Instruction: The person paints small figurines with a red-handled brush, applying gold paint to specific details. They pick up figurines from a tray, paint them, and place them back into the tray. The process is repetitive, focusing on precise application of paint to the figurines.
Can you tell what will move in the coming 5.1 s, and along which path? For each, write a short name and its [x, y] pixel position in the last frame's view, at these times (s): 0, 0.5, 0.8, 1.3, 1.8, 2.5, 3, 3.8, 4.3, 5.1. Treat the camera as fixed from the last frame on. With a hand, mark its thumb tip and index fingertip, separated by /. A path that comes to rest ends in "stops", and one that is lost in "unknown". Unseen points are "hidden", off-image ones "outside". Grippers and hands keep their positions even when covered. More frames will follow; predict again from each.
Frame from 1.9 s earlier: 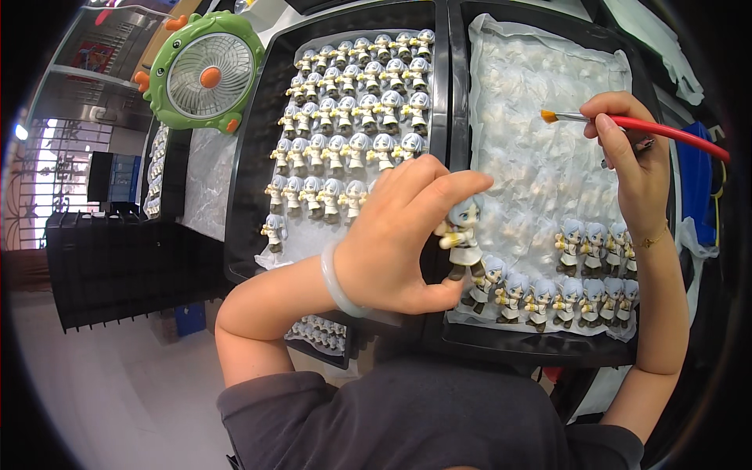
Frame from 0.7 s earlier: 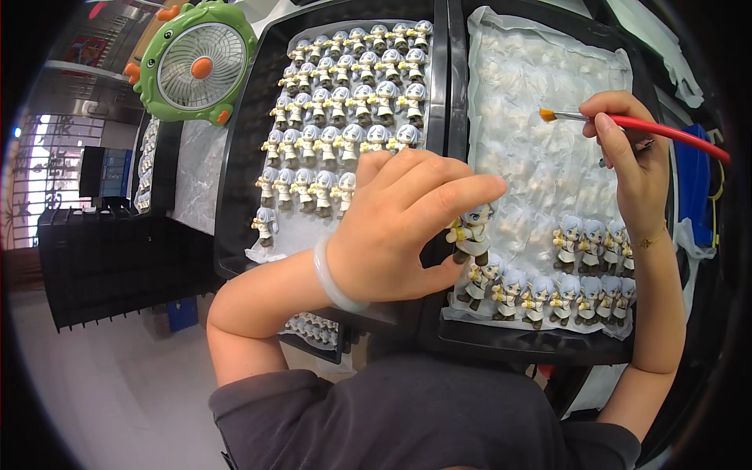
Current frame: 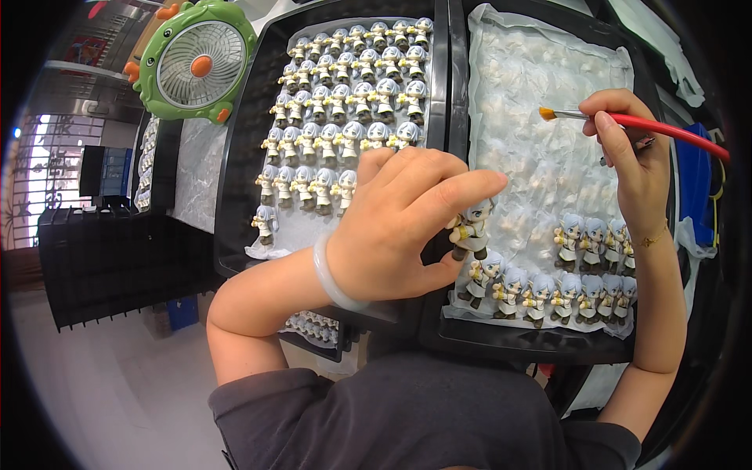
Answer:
red-handled paintbrush: [636, 122] [635, 122] [635, 122] [634, 123] [633, 123] [615, 105] [665, 88] [659, 95] [653, 104] [646, 104]
blue-haired figurine: [472, 229] [467, 227] [468, 226] [469, 228] [464, 241] [264, 233] hidden hidden [283, 229] [283, 229]
blue-haired figurine: [569, 240] [569, 240] [569, 240] [569, 240] [569, 240] [569, 240] [569, 240] [533, 185] [501, 208] [487, 220]
left hand: [439, 246]/[490, 182] [446, 237]/[490, 183] [446, 237]/[490, 183] [444, 239]/[493, 182] [442, 278]/[460, 200] [276, 248]/[273, 203] [306, 223]/[319, 181] [495, 228]/[511, 114] [461, 265]/[500, 138] [456, 260]/[489, 173]

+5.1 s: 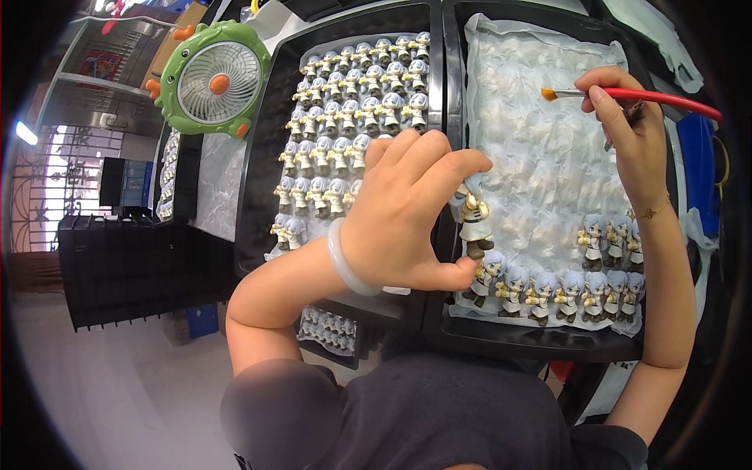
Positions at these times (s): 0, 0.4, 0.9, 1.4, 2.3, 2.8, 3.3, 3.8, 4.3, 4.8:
red-handled paintbrush: [632, 94] [615, 91] [638, 72] [608, 78] [629, 102] [630, 102] [629, 102] [627, 101] [625, 101] [621, 98]
blue-haired figurine: [475, 214] [321, 208] [312, 232] stops
blue-haired figurine: [591, 241] [591, 241] [591, 241] [586, 245] [482, 218] [483, 229] [485, 230] [486, 222] [476, 225] [471, 222]
left hand: [455, 256]/[480, 173] [322, 237]/[321, 178] [324, 244]/[334, 205] [584, 241]/[580, 215] [467, 278]/[508, 164] [480, 278]/[521, 177] [481, 274]/[486, 174] [478, 260]/[492, 174] [473, 248]/[491, 183] [475, 251]/[470, 163]
right hand: [596, 92]/[584, 91] [607, 85]/[589, 76] [633, 77]/[611, 63] [594, 81]/[590, 77] [583, 98]/[574, 99] stops

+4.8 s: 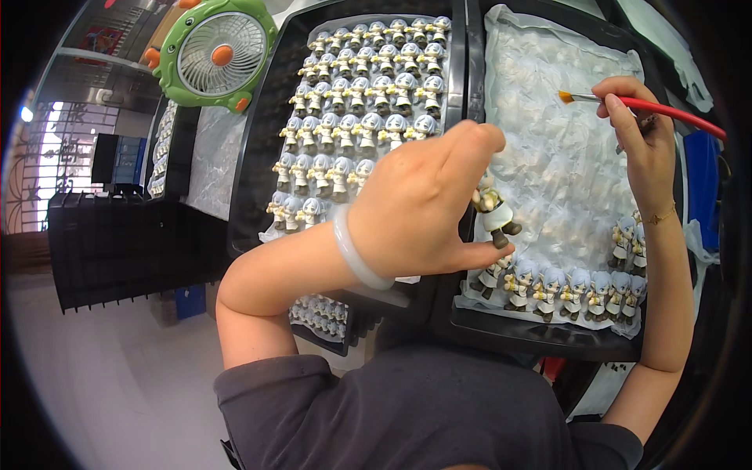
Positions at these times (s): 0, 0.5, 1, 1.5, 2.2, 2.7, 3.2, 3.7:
red-handled paintbrush: [644, 105] [626, 102] [647, 93] [669, 83] [669, 108] [663, 107] [655, 104] [653, 102]
blue-haired figurine: [493, 210] [339, 230] [339, 219] hidden hidden hidden hidden hidden
blue-haired figurine: [622, 242] [622, 242] [622, 242] [614, 240] [496, 205] [488, 216] [488, 221] [489, 223]
left hand: [491, 241]/[496, 148] [336, 258]/[356, 204] [349, 234]/[371, 187] [617, 240]/[614, 213] [461, 271]/[514, 138] [457, 238]/[516, 175] [475, 260]/[492, 175] [478, 261]/[498, 176]

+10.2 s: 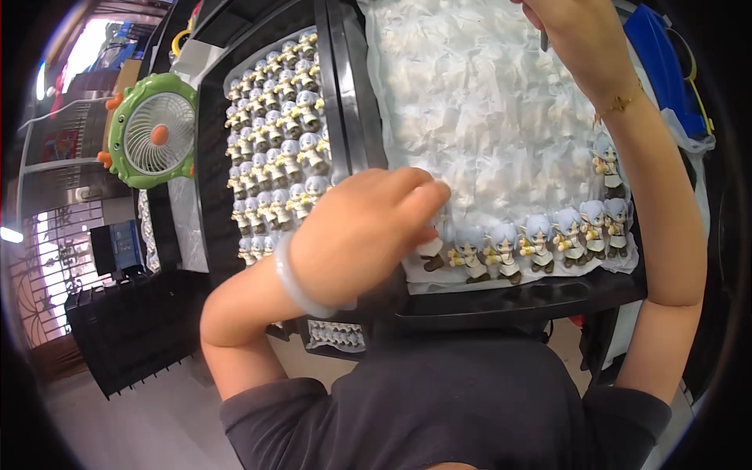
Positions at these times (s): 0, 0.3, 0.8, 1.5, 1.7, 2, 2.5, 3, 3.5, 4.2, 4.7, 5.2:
blue-haired figurine: [430, 244] [340, 187] [350, 209] [376, 227] [389, 213] [387, 211] [372, 198] [330, 252] hidden hidden hidden hidden
blue-haired figurine: [607, 162] [607, 162] [607, 162] [607, 162] [607, 162] [607, 162] [607, 162] [607, 162] [607, 162] [582, 162] [322, 200] [351, 211]
left hand: [414, 233]/[429, 205] [344, 253]/[366, 118] [356, 280]/[339, 125] [380, 269]/[367, 174] [383, 259]/[382, 166] [382, 248]/[378, 160] [364, 237]/[351, 146] [331, 272]/[334, 228] [504, 186]/[523, 160] [575, 161]/[571, 126] [348, 265]/[323, 148] [379, 244]/[348, 153]
right hand: outside outside outside/[474, 1] outside/[472, 3] [490, 0]/[473, 5] [492, 1]/[474, 6] [500, 1]/[484, 3] outside unknown

